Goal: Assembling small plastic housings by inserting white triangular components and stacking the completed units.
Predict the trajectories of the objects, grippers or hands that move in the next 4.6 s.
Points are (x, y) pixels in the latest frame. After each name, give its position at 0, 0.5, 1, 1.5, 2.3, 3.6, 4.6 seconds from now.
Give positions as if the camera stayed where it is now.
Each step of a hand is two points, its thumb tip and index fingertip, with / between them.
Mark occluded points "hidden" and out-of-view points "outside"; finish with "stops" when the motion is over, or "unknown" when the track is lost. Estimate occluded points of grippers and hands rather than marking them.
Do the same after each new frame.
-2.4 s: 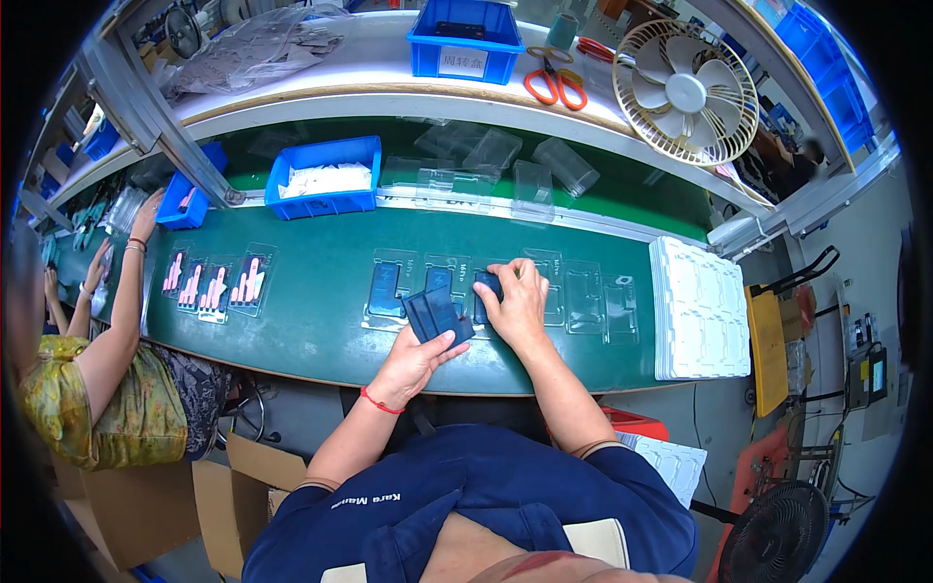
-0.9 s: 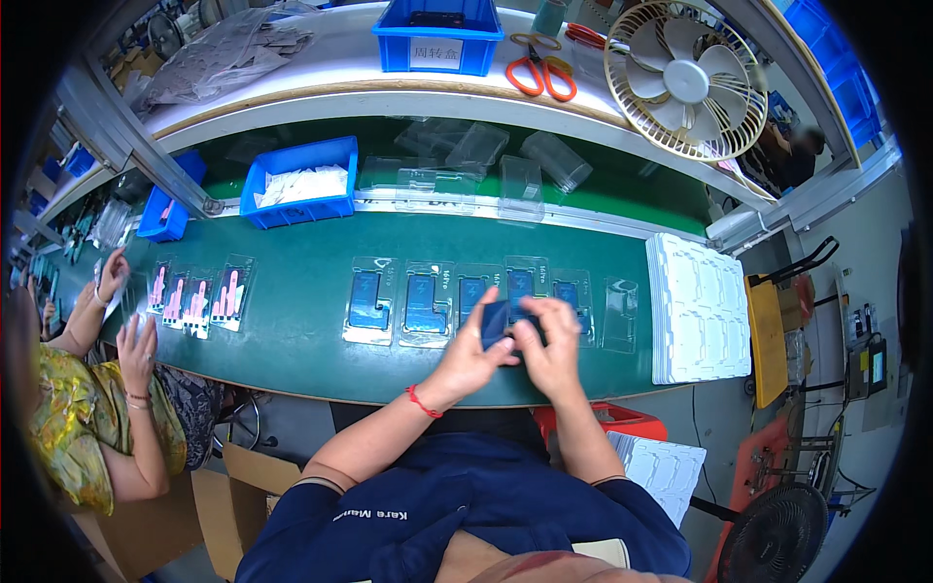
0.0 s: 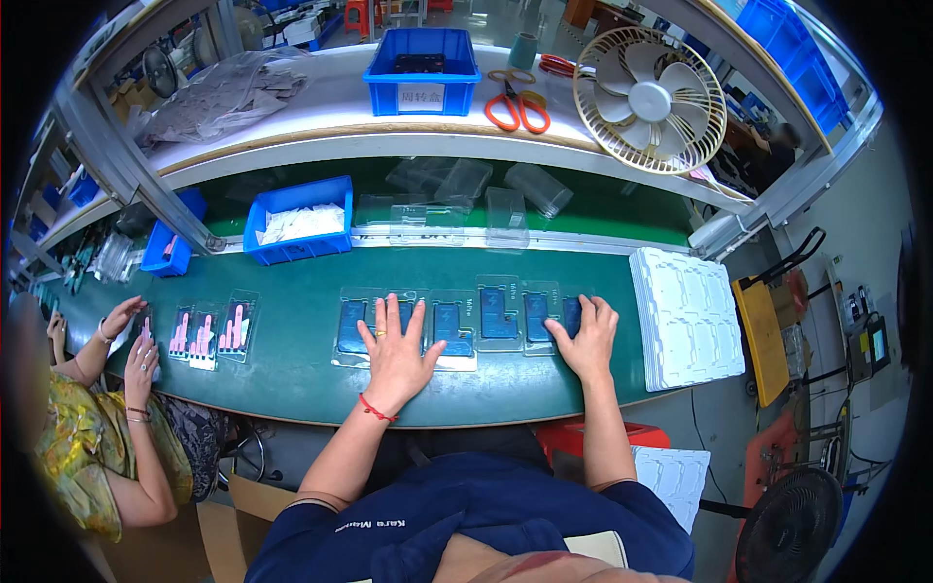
dark blue plate: (573, 315) (554, 317) stops
white triangular piece: hidden hidden hidden hidden (359, 287) (324, 335) (329, 318)
white triangular piece: hidden hidden hidden hidden (360, 286) (296, 343) (303, 341)
white triangular piece: hidden hidden hidden hidden (360, 286) (296, 343) (303, 341)
white triangular piece: hidden hidden hidden hidden (360, 286) (296, 343) (303, 341)
white triangular piece: hidden hidden hidden hidden (360, 286) (296, 343) (303, 341)
left hand: (440, 345)/(418, 304) (310, 215)/(296, 202) (310, 226)/(305, 208) (311, 219)/(306, 213) (339, 284)/(341, 286) (285, 345)/(284, 349) (289, 345)/(290, 348)
right hand: (554, 321)/(587, 299) (530, 325)/(563, 296) (531, 324)/(562, 297) (533, 322)/(562, 295) (378, 295)/(380, 274) (329, 349)/(322, 321) (338, 321)/(333, 298)

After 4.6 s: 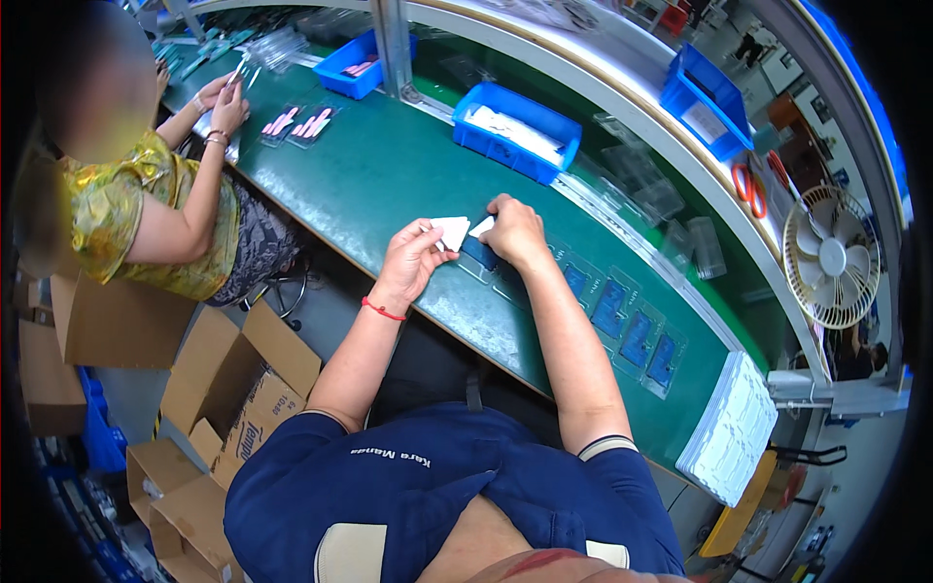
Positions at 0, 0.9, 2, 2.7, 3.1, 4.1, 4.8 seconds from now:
white triangular piece: (452, 232) (446, 234) (520, 259) hidden hidden (528, 268) (528, 268)
white triangular piece: (452, 232) (446, 234) (500, 252) (524, 267) (569, 294) hidden (571, 300)
white triangular piece: (452, 232) (446, 234) (496, 252) (498, 261) (546, 259) (601, 323) (607, 318)
white triangular piece: (452, 232) (446, 234) (492, 253) (492, 260) (534, 256) (583, 304) (649, 341)
left hand: (435, 227)/(434, 230) (432, 230)/(430, 232) (496, 243)/(492, 245) (510, 264)/(502, 256) (550, 257)/(546, 255) (582, 315)/(590, 268) (556, 251)/(563, 236)
right hand: (487, 236)/(494, 213) (481, 240)/(493, 213) (526, 252)/(527, 251) (521, 270)/(525, 267) (572, 287)/(581, 278) (601, 325)/(613, 310) (652, 341)/(655, 339)

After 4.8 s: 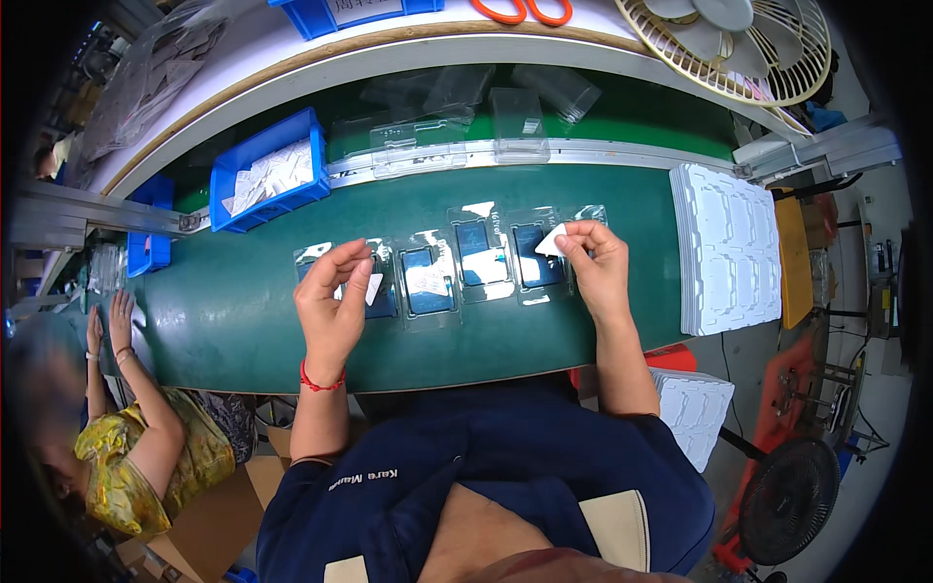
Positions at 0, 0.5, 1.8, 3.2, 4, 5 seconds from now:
white triangular piece: (553, 242) (540, 258) stops
white triangular piece: hidden hidden hidden hidden (464, 176) (594, 253)
left hand: (367, 263)/(362, 241) (324, 243)/(318, 229) (264, 251)/(257, 242) (262, 242)/(260, 237) (254, 236)/(253, 230) (254, 175)/(242, 163)
right hand: (558, 238)/(560, 232) (574, 192)/(578, 165) outside (302, 181)/(294, 166) (472, 172)/(463, 165) (606, 245)/(602, 233)

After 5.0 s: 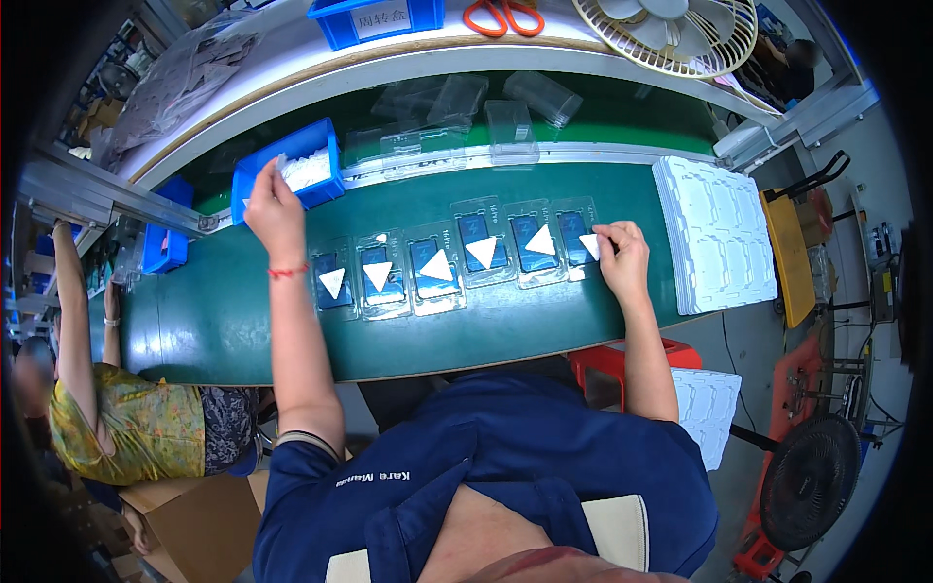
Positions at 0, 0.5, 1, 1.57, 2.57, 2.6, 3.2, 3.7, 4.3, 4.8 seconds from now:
dark blue plate in clear tray: (332, 281) (293, 285) (174, 315) (163, 321) stops
dark blue plate in clear tray: (380, 274) (333, 272) (240, 294) (179, 311) stops
dark blue plate: (433, 268) (383, 268) (210, 296) (199, 301) stops
dark blue plate: (481, 242) (481, 242) (226, 283) stops
dark blue plate: (534, 242) (483, 248) (257, 284) (245, 291) stops
dark blue plate: (577, 238) (529, 232) (294, 269) (280, 273) stops
white triangular piece: (332, 281) (296, 288) (218, 309) (162, 326) stops
white triangular piece: (378, 274) (329, 276) (237, 297) (175, 315) stops
white triangular piece: (436, 267) (385, 272) (211, 297) (196, 304) stops
white triangular piece: (483, 251) (483, 251) (222, 291) stops
white triangular piece: (541, 240) (489, 250) (258, 287) (245, 291) stops
white triangular piece: (590, 245) (447, 257) (298, 276) (284, 279) stops
white molded tray: (717, 236) (717, 236) (717, 236) (730, 244) (691, 431) (689, 430) (674, 435) stops
clear plastic tray: hidden hidden hidden hidden hidden hidden hidden hidden (507, 176) (478, 237)
clear plastic tray: hidden hidden hidden hidden hidden hidden hidden hidden (519, 172) (490, 231)
clear plastic tray: hidden hidden hidden hidden hidden hidden hidden hidden (514, 173) (485, 234)
clear plastic tray: hidden hidden hidden hidden hidden hidden hidden hidden (520, 172) (493, 229)
clear plastic tray: hidden hidden hidden hidden hidden hidden hidden hidden (520, 172) (493, 229)
left hand: (282, 173)/(271, 163) (383, 280)/(339, 254) (207, 299)/(184, 287) (491, 292)/(500, 258) (470, 258)/(476, 239) (470, 258)/(476, 238) (487, 262)/(491, 242) (498, 253)/(496, 239) (490, 225)/(489, 216) (478, 230)/(473, 233)
right hand: (601, 237)/(596, 227) (504, 298)/(498, 237) (315, 303)/(295, 248) (672, 225)/(689, 210) (653, 406)/(679, 399) (638, 406)/(668, 401) (626, 336)/(627, 323) (543, 118)/(556, 76) (511, 202)/(530, 149) (490, 249)/(513, 202)

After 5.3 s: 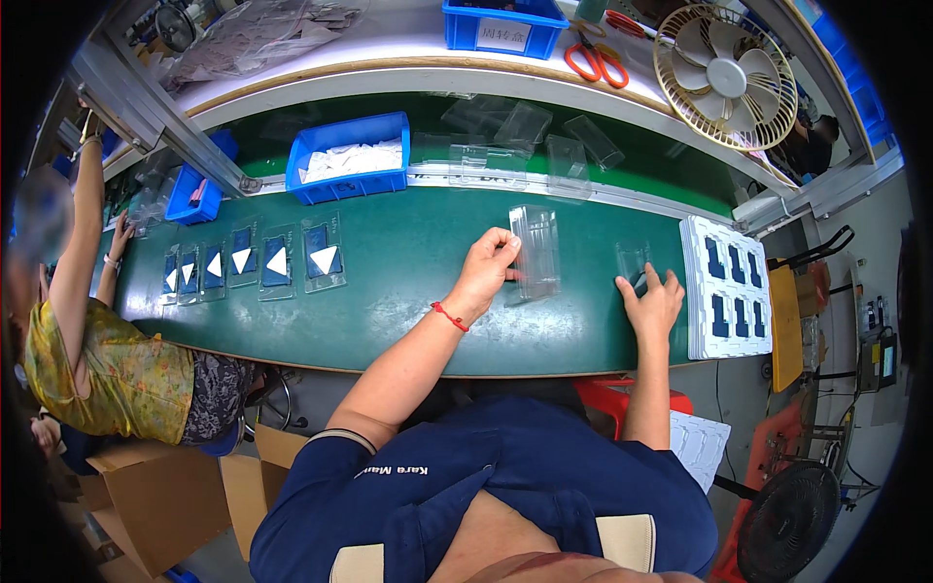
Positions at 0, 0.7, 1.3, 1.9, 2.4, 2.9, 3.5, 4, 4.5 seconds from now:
clear plastic tray: (634, 267) hidden hidden hidden (651, 284) (651, 284) (651, 284) (645, 268) (643, 272)
clear plastic tray: (535, 251) hidden hidden hidden (610, 268) stops
clear plastic tray: (535, 251) (535, 242) (501, 248) (537, 264) (567, 277) stops
clear plastic tray: (535, 251) (533, 244) (500, 250) (476, 260) (483, 273) (479, 271) (440, 268) (465, 272) (465, 272)
clear plastic tray: (535, 251) (534, 244) (501, 248) (478, 258) (432, 270) (409, 270) (399, 265) stops
clear plastic tray: hidden hidden hidden hidden (560, 166) (559, 166) (498, 278) (518, 286) (518, 286)
left hand: (517, 240)/(518, 248) (524, 228)/(525, 235) (487, 230)/(492, 240) (463, 249)/(467, 250) (407, 263)/(408, 268) (494, 317)/(481, 280) (458, 309)/(438, 278) (477, 325)/(467, 296) (490, 342)/(489, 297)
right hand: (623, 280)/(650, 270) (574, 264)/(600, 236) (526, 262)/(552, 229) (474, 262)/(482, 236) (478, 274)/(502, 236) (524, 152)/(522, 147) (536, 283)/(543, 279) (638, 274)/(657, 262) (748, 301)/(756, 307)

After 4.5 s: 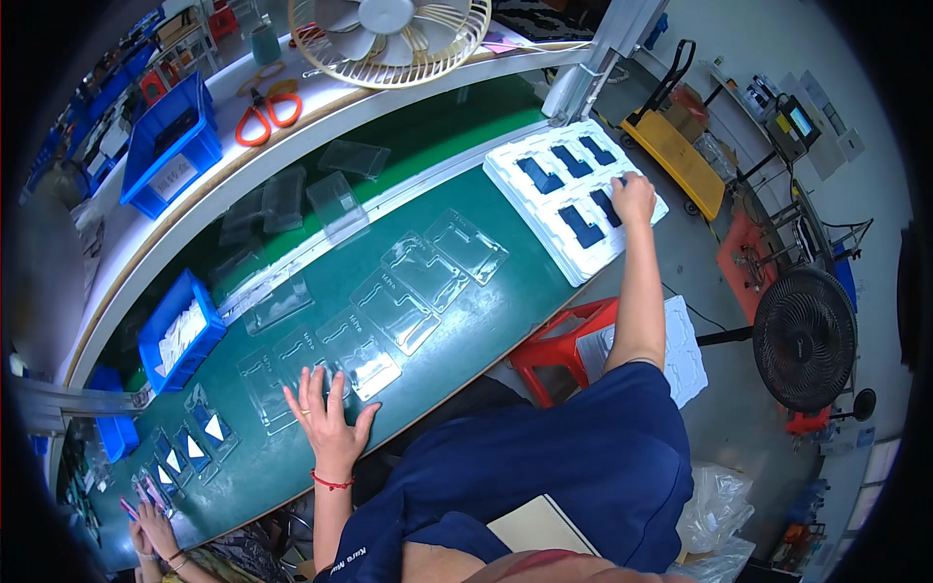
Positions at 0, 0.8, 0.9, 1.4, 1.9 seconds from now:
left hand: (374, 406)/(339, 375) (361, 391)/(341, 368) (362, 390)/(345, 369) (366, 384)/(356, 372) (367, 395)/(355, 384)
right hand: (611, 180)/(624, 178) (571, 190)/(609, 189) (576, 190)/(613, 186) (561, 198)/(600, 200) (582, 149)/(608, 143)

